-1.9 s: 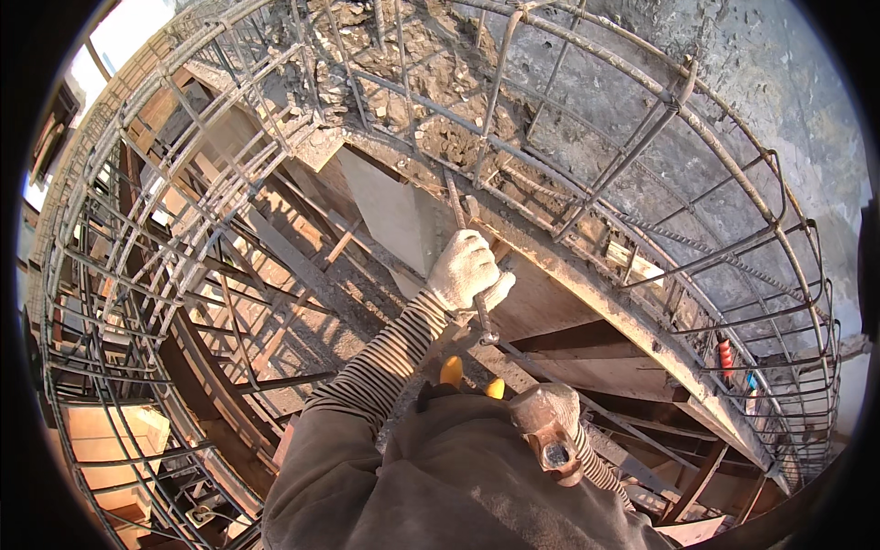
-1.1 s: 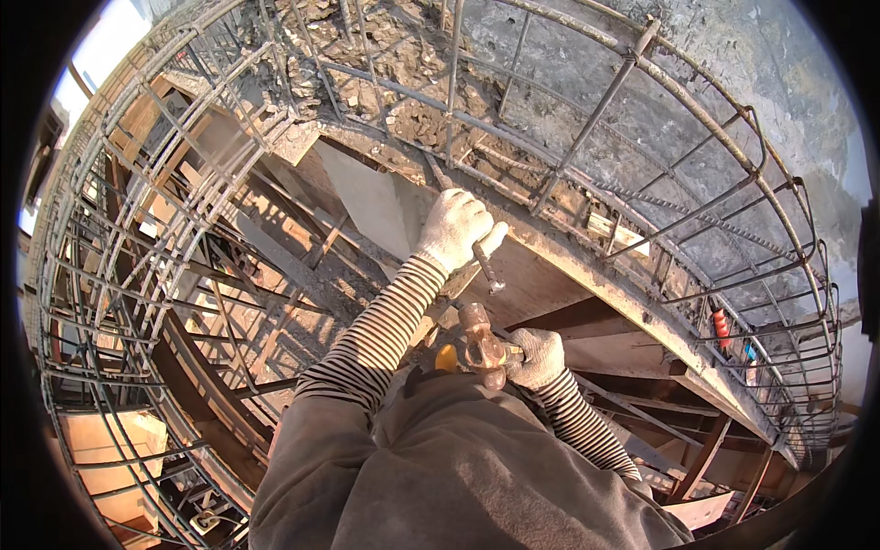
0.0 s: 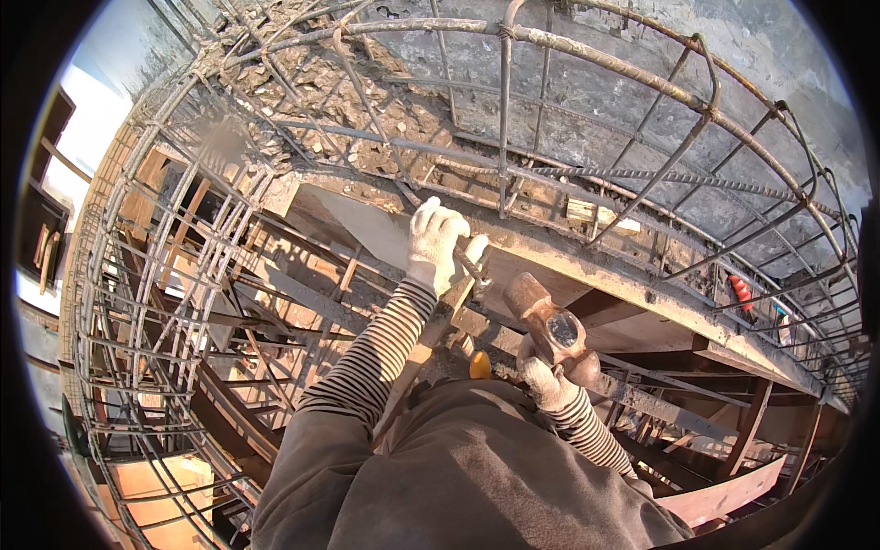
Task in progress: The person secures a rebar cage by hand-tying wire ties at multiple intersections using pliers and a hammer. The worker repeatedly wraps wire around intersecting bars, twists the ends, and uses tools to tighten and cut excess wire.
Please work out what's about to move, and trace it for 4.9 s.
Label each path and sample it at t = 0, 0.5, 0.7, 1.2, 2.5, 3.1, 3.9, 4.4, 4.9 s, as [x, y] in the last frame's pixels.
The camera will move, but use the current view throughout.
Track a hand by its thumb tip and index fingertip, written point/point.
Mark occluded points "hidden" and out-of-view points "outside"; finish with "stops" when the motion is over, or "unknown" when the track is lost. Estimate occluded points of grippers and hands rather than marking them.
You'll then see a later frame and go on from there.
steel chisel: [445, 238] [460, 237] [469, 228] [441, 244] [450, 229] [451, 223] [454, 223] [458, 228] [425, 239]
ball-peen hammer with orange and black handle: [553, 338] [635, 321] [526, 318] [556, 337] [530, 340] [565, 357] [544, 298] [585, 299] [580, 366]
left hand: [478, 239]/[462, 232] [491, 232]/[475, 221] [498, 237]/[480, 221] [473, 251]/[458, 246] [477, 246]/[470, 208] [467, 234]/[468, 211] [485, 248]/[473, 209] [485, 247]/[483, 226] [460, 262]/[443, 258]
right hand: [522, 360]/[521, 334] [621, 332]/[584, 346] [531, 337]/[529, 341] [548, 381]/[548, 386] [488, 342]/[484, 332] [514, 340]/[505, 342] [532, 316]/[534, 328] [553, 315]/[561, 328] [568, 378]/[570, 394]

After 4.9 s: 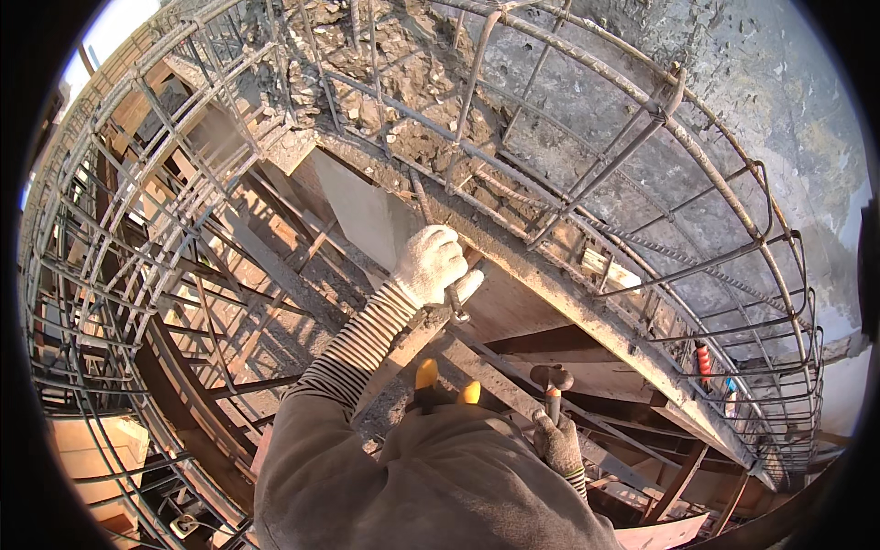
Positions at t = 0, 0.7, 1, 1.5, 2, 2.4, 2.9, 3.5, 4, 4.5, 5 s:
steel chisel: [437, 247] [421, 249] [378, 254] [464, 228] [467, 215] [457, 211] [465, 216] [467, 196] [469, 212] [470, 202] [479, 214]
ball-peen hammer with orange and black handle: [553, 401] [544, 399] [537, 404] [597, 392] [576, 346] [547, 324] [690, 446] [650, 411] [603, 358] [697, 445] [654, 363]
left hand: [466, 280]/[452, 272] [454, 269]/[441, 270] [400, 278]/[398, 270] [501, 245]/[494, 232] [512, 219]/[492, 220] [503, 211]/[483, 212] [511, 211]/[491, 216] [500, 200]/[480, 198] [519, 211]/[495, 214] stops
right hand: [540, 411]/[538, 425] [536, 417]/[538, 427] [530, 421]/[533, 430] [573, 411]/[562, 410] [565, 371]/[545, 373] [556, 346]/[524, 358] [639, 431]/[593, 403] [619, 391]/[579, 369] [612, 379]/[562, 373] [668, 452]/[642, 419] [666, 385]/[604, 378]

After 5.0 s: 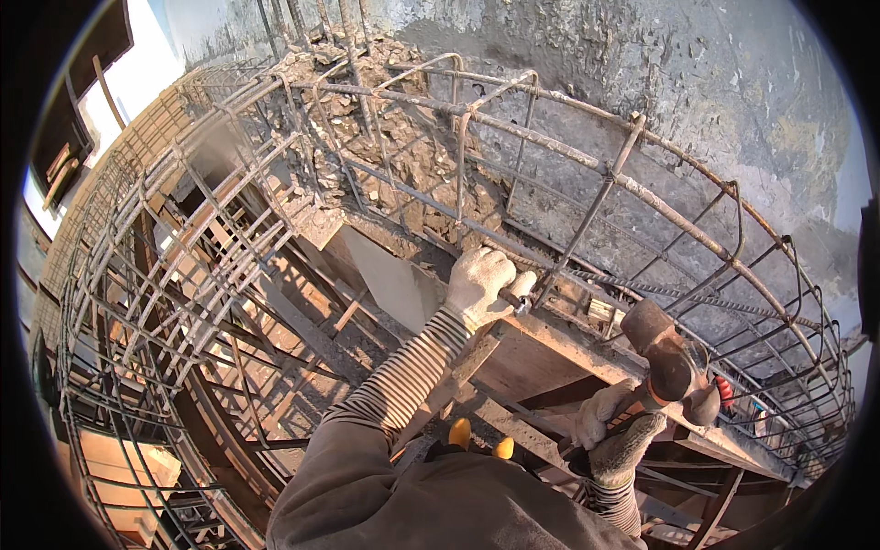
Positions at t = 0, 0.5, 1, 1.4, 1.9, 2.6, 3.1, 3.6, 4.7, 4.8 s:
steel chisel: [488, 279] [493, 286] [497, 288] [499, 287] [507, 286] [468, 304] [470, 289] [495, 275] [484, 269] [477, 264]
ball-peen hammer with orange and black handle: [649, 393] [704, 349] [696, 351] [741, 339] [588, 339] [585, 376] [607, 384] [616, 405] [684, 422] [676, 420]
left hand: [523, 276]/[505, 281] [528, 288]/[508, 284] [520, 304]/[515, 287] [527, 307]/[521, 288] [535, 311]/[527, 283] [524, 352]/[517, 340] [512, 318]/[501, 305] [526, 291]/[512, 278] [515, 271]/[498, 266] [522, 261]/[497, 262]
right hand: [661, 412]/[604, 412] [683, 368]/[626, 373] [681, 373]/[630, 374] [724, 367]/[652, 369] [633, 351]/[609, 375] [587, 409]/[586, 416] [586, 424]/[593, 422] [587, 443]/[600, 435] [740, 518]/[744, 476] [727, 520]/[728, 478]

